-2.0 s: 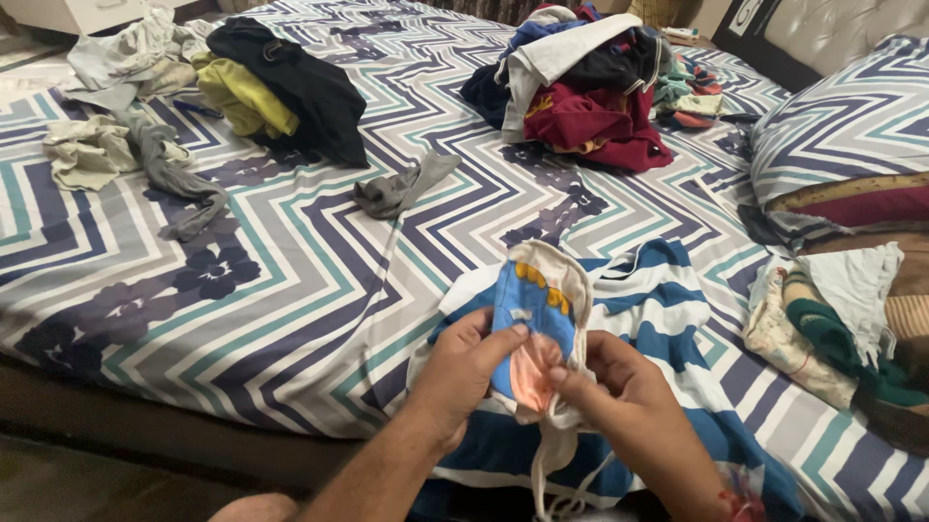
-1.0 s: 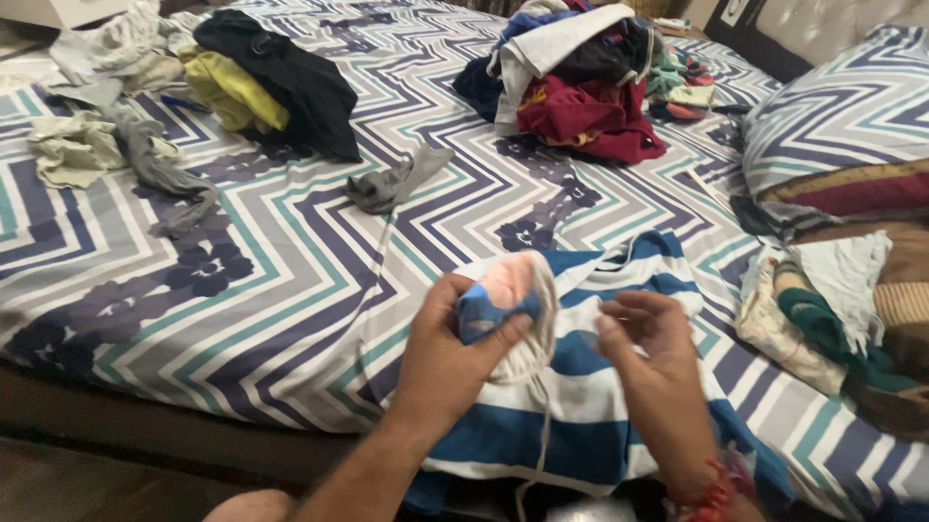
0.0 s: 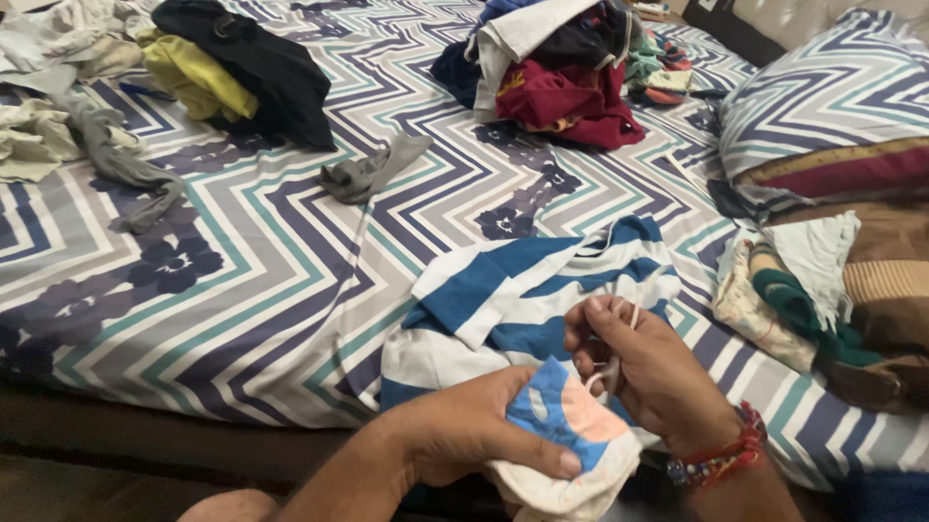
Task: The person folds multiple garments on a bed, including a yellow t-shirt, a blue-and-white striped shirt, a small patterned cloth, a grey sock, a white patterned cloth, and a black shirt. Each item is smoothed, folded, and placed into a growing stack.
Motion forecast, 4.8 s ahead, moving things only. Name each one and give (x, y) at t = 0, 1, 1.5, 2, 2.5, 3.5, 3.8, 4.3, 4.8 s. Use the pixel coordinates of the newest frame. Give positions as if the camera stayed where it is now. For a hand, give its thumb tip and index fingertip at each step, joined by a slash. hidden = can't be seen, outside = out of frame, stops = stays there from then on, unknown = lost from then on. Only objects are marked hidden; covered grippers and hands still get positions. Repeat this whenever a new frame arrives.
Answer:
small patterned cloth with strings: (569, 435) (517, 323) (552, 318) (652, 314) (856, 205) (818, 248) stops
blue-and-white striped shirt: (523, 319) (523, 319) (523, 319) (523, 319) (523, 319) (523, 319) (543, 339) (535, 338) (544, 345)
left hand: (563, 460)/(588, 416) (518, 315)/(518, 288) (546, 315)/(529, 286) (519, 314)/(504, 273) (482, 286)/(470, 252) (460, 305)/(443, 267) (462, 312)/(451, 290) (409, 236)/(422, 243) (494, 318)/(500, 258)
right hand: (594, 299)/(573, 320) (613, 277)/(579, 270) (568, 308)/(554, 286) (686, 314)/(676, 298) (856, 216)/(912, 209) (629, 299)/(669, 270) (630, 308)/(665, 293) (668, 280)/(732, 232) (598, 318)/(560, 303)

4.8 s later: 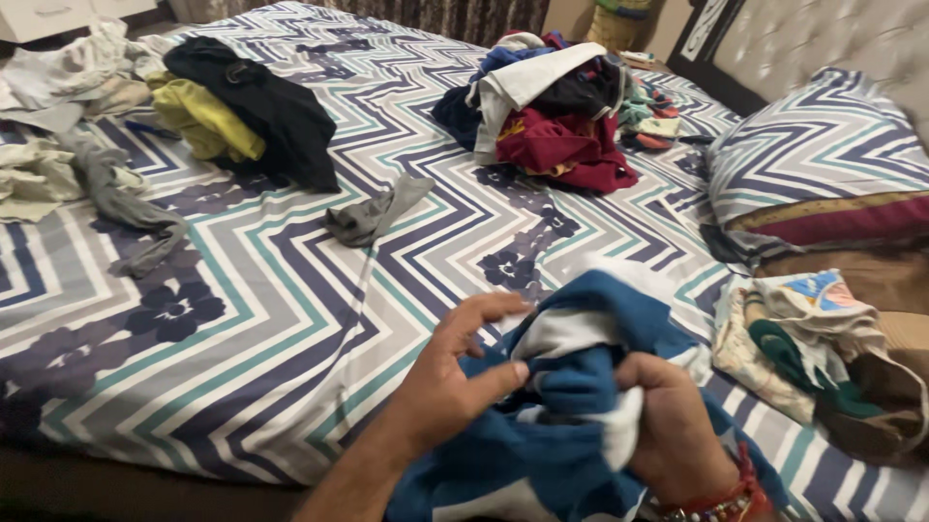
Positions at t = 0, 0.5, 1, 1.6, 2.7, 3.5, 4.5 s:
blue-and-white striped shirt: (566, 406) (607, 397) (539, 381) (542, 389) (417, 464) (477, 437) (454, 449)
left hand: (518, 379)/(521, 315) (553, 374)/(565, 345) (370, 235)/(368, 267) (316, 221)/(306, 247) (399, 309)/(438, 316) (381, 286)/(431, 307) (441, 343)/(457, 340)
right hand: (615, 374)/(575, 358) (699, 335)/(657, 321) (703, 368)/(714, 340) (814, 304)/(859, 266) (566, 383)/(551, 371) (583, 334)/(555, 341) (531, 425)/(524, 418)

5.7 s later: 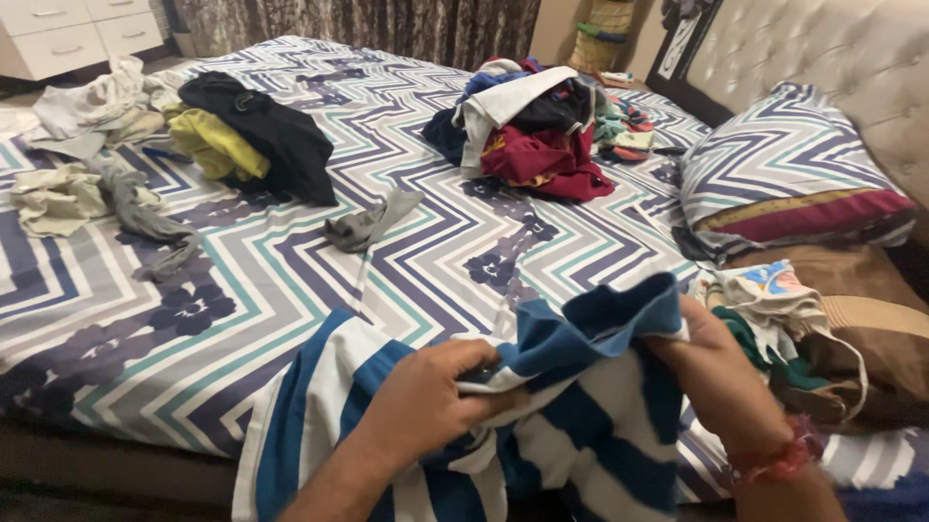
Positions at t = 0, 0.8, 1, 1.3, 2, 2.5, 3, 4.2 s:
blue-and-white striped shirt: (537, 413) (740, 306) (694, 275) (491, 249) (453, 276) (453, 280) (476, 319) (476, 348)
left hand: (505, 405)/(483, 382) (635, 103)/(622, 121) (580, 125)/(566, 155) (376, 211)/(372, 214) (355, 340)/(353, 341) (346, 339)/(345, 335) (304, 386)/(291, 369) (376, 218)/(360, 214)
right hand: (638, 327)/(626, 309) outside (840, 33)/(830, 29) (428, 87)/(412, 37) (598, 317)/(622, 287) (620, 336)/(656, 336) (677, 364)/(690, 360) (563, 278)/(568, 243)

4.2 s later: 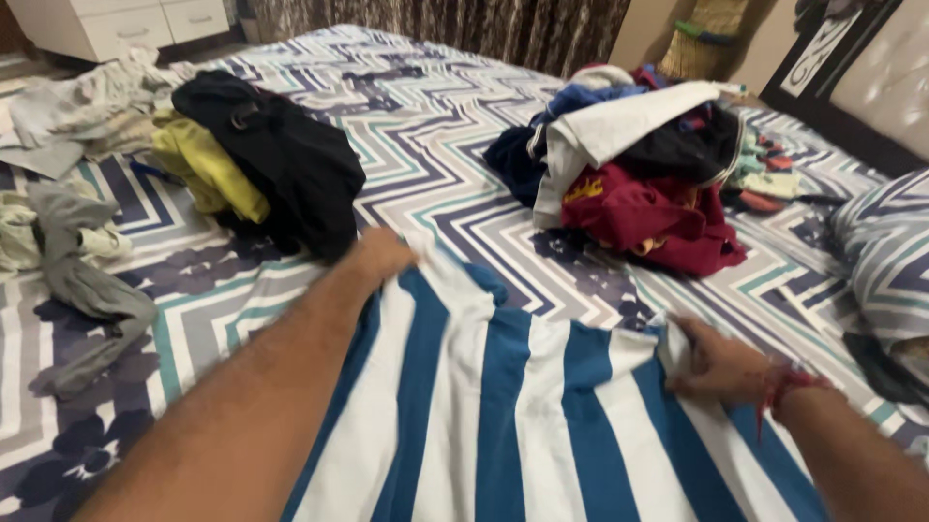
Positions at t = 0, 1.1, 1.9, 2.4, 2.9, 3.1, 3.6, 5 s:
blue-and-white striped shirt: (530, 421) (508, 404) (516, 403) (519, 423) (534, 438) (534, 438) (534, 438) (552, 448)
left hand: (417, 255)/(399, 245) (346, 225)/(345, 201) (486, 349)/(479, 321) (489, 344)/(479, 301) (488, 341)/(478, 289) (493, 347)/(480, 298) outside/(385, 501) outside
right hand: (673, 374)/(680, 315) (664, 336)/(648, 288) (689, 324)/(685, 318) (539, 349)/(531, 319) (694, 343)/(727, 322) (698, 386)/(735, 357) outside outside

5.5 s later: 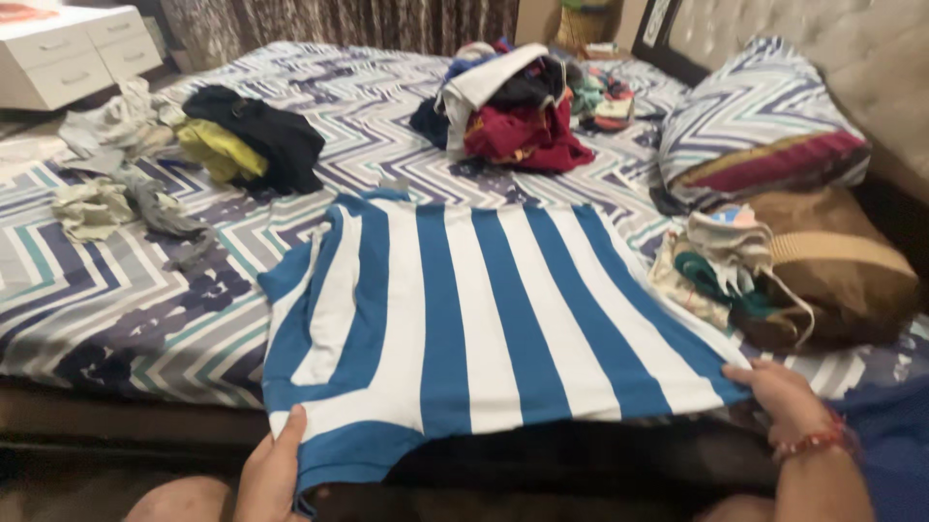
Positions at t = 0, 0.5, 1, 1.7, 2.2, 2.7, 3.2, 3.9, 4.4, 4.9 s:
blue-and-white striped shirt: (486, 319) (483, 281) (480, 286) (455, 276) (465, 302) (466, 285) (456, 294) (457, 289) (408, 276) (442, 275)
left hand: (298, 408)/(316, 411) (300, 289)/(281, 284) (313, 280)/(286, 269) (375, 223)/(350, 209) (358, 208)/(331, 219) (329, 194)/(324, 180) (317, 270)/(292, 259) (296, 293)/(252, 295) (290, 233)/(280, 239) (405, 240)/(404, 232)
right hand: (723, 368)/(727, 372) (709, 295)/(706, 299) (689, 268)/(692, 279) (560, 235)/(562, 208) (564, 252)/(572, 220) (608, 247)/(609, 233) (601, 272)/(600, 245) (349, 295)/(349, 289) (339, 243)/(317, 263) (457, 247)/(417, 251)

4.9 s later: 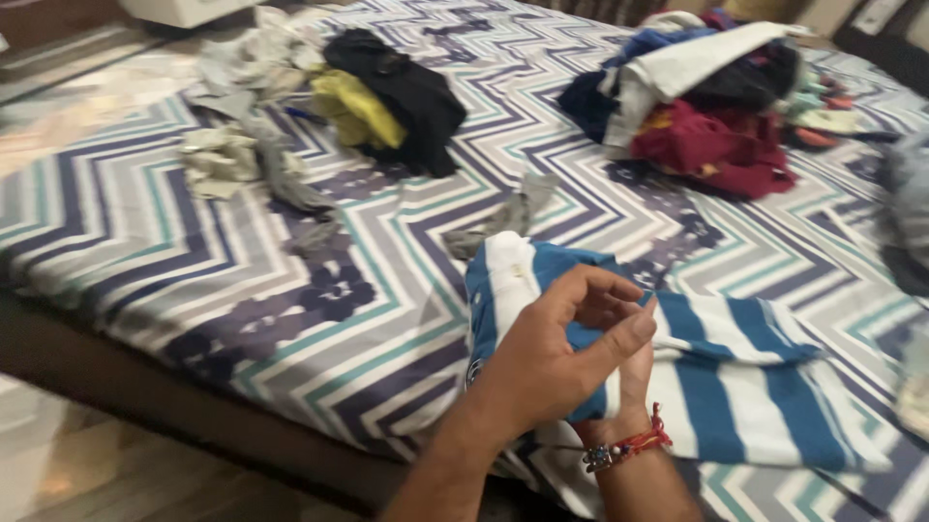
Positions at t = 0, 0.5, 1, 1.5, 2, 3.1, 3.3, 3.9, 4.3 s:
blue-and-white striped shirt: (668, 370) (690, 372) (701, 384) (877, 468) outside hidden hidden hidden hidden
grey sock: (293, 191) (293, 191) (293, 191) (293, 191) (293, 191) (293, 191) (293, 191) (287, 193) (313, 221)
left hand: (649, 326)/(632, 300) (588, 328)/(571, 306) (614, 353)/(558, 331) (777, 430)/(752, 375) outside (908, 268)/(829, 162) (415, 198)/(373, 127) (187, 244)/(141, 201) (224, 242)/(219, 213)
right hand: (650, 300)/(586, 287) (907, 330)/(804, 305) (857, 374)/(814, 393) outside outside (836, 234)/(878, 192) (569, 239)/(593, 215) (311, 246)/(310, 219) (344, 278)/(352, 262)

